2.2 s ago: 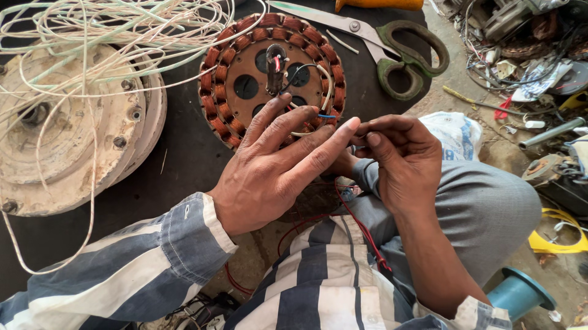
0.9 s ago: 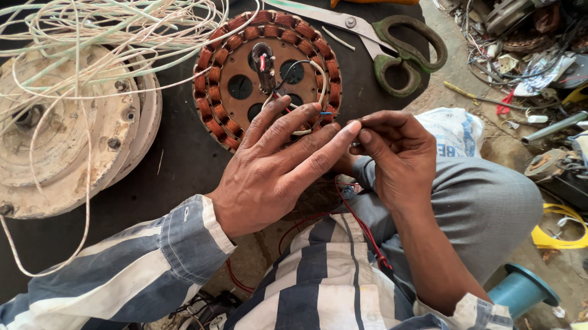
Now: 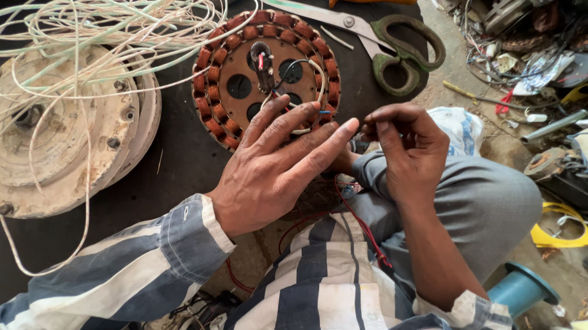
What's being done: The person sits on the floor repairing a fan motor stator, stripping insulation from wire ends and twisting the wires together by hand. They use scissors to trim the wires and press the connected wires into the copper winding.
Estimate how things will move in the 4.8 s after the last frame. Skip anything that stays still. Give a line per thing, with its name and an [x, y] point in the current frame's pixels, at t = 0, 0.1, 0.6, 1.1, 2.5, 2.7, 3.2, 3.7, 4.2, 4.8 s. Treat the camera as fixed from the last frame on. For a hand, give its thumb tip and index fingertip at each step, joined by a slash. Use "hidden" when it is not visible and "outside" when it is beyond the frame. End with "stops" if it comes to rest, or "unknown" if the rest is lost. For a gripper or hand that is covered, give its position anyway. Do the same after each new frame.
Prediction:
left hand: [317, 160]/[349, 122] [315, 155]/[346, 117] [303, 153]/[337, 115] [306, 150]/[339, 111] [313, 151]/[335, 106] [313, 153]/[335, 109] stops
right hand: [379, 121]/[377, 119] [370, 118]/[370, 116] [348, 67]/[348, 63] [361, 72]/[354, 57] [361, 119]/[363, 104] [342, 122]/[348, 113] [342, 127]/[339, 130] [349, 128]/[354, 112] [339, 124]/[345, 118] [346, 124]/[347, 114]

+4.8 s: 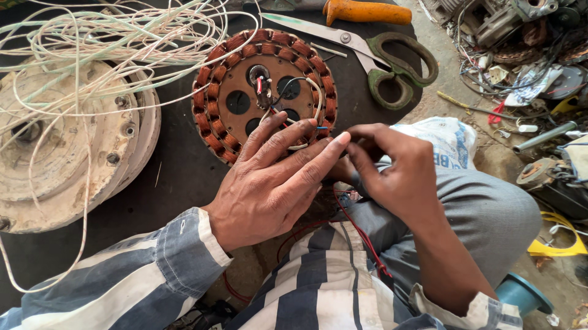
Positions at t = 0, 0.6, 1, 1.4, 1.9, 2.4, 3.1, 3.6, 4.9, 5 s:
right hand: [351, 145]/[352, 135] [346, 146]/[353, 139] [356, 138]/[343, 151] [343, 144]/[357, 136] [348, 146]/[340, 152] [354, 144]/[362, 134] [343, 148]/[351, 142] [356, 139]/[353, 148] [346, 157]/[357, 140] [339, 150]/[348, 138]

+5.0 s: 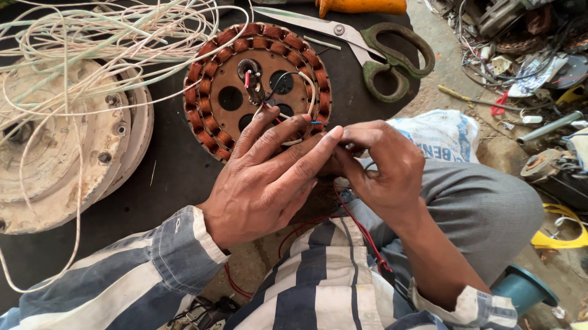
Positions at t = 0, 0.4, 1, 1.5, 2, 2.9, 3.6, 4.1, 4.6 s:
right hand: [336, 145]/[344, 132] [345, 139]/[352, 130] [324, 47]/[326, 35] [323, 40]/[334, 26] [372, 94]/[360, 88] [350, 140]/[352, 131] [364, 144]/[367, 131] stops

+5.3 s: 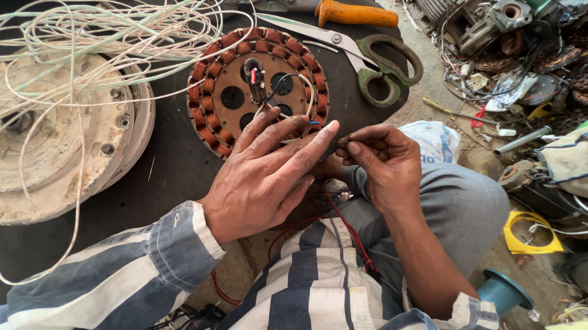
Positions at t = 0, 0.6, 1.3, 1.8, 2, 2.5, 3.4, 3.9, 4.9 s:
green-handled scissors: [357, 54] [357, 54] [357, 54] [357, 54] [357, 54] [357, 54] [357, 54] [357, 54] [385, 85]
right hand: [354, 148]/[358, 137] [353, 148]/[357, 137] [348, 146]/[353, 136] [340, 142]/[346, 133] [338, 143]/[344, 133] [329, 146]/[336, 137] [321, 143]/[327, 128] [339, 148]/[341, 131] [398, 92]/[402, 72]

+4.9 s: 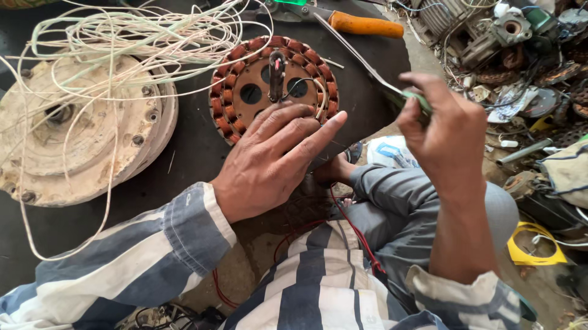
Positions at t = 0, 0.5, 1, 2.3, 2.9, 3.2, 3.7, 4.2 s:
green-handled scissors: [390, 90] [383, 157] [413, 154] [450, 175] [510, 128] [406, 122] [345, 124] [341, 127]
left hand: [309, 153]/[341, 112] [305, 166]/[340, 114] [300, 165]/[331, 100] [304, 160]/[331, 95] [310, 158]/[328, 89] [314, 157]/[326, 82] [322, 144]/[327, 78] [321, 146]/[329, 82]
right hand: [402, 97]/[405, 79] [393, 181]/[392, 153] [408, 180]/[416, 159] [435, 185]/[481, 142] [478, 144]/[547, 112] [383, 141]/[443, 81] [337, 138]/[356, 86] [332, 138]/[351, 88]

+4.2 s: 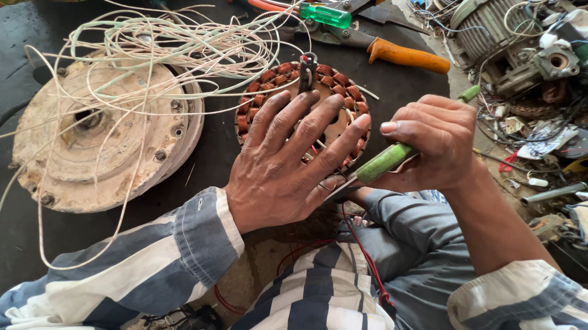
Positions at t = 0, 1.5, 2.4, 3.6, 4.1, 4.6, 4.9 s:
green-handled scissors: [372, 170] [432, 177] [407, 180] [451, 186] [448, 197] [379, 223] [360, 213]
left hand: [346, 179]/[365, 121] [348, 192]/[383, 144] [350, 190]/[385, 140] [347, 186]/[381, 137] [352, 187]/[373, 130] [343, 187]/[365, 130] [350, 186]/[365, 123]
right hand: [357, 170]/[385, 125] [419, 172]/[425, 149] [401, 167]/[412, 143] [427, 172]/[443, 157] [529, 201]/[461, 165] [385, 214]/[387, 192] [363, 202]/[363, 175]

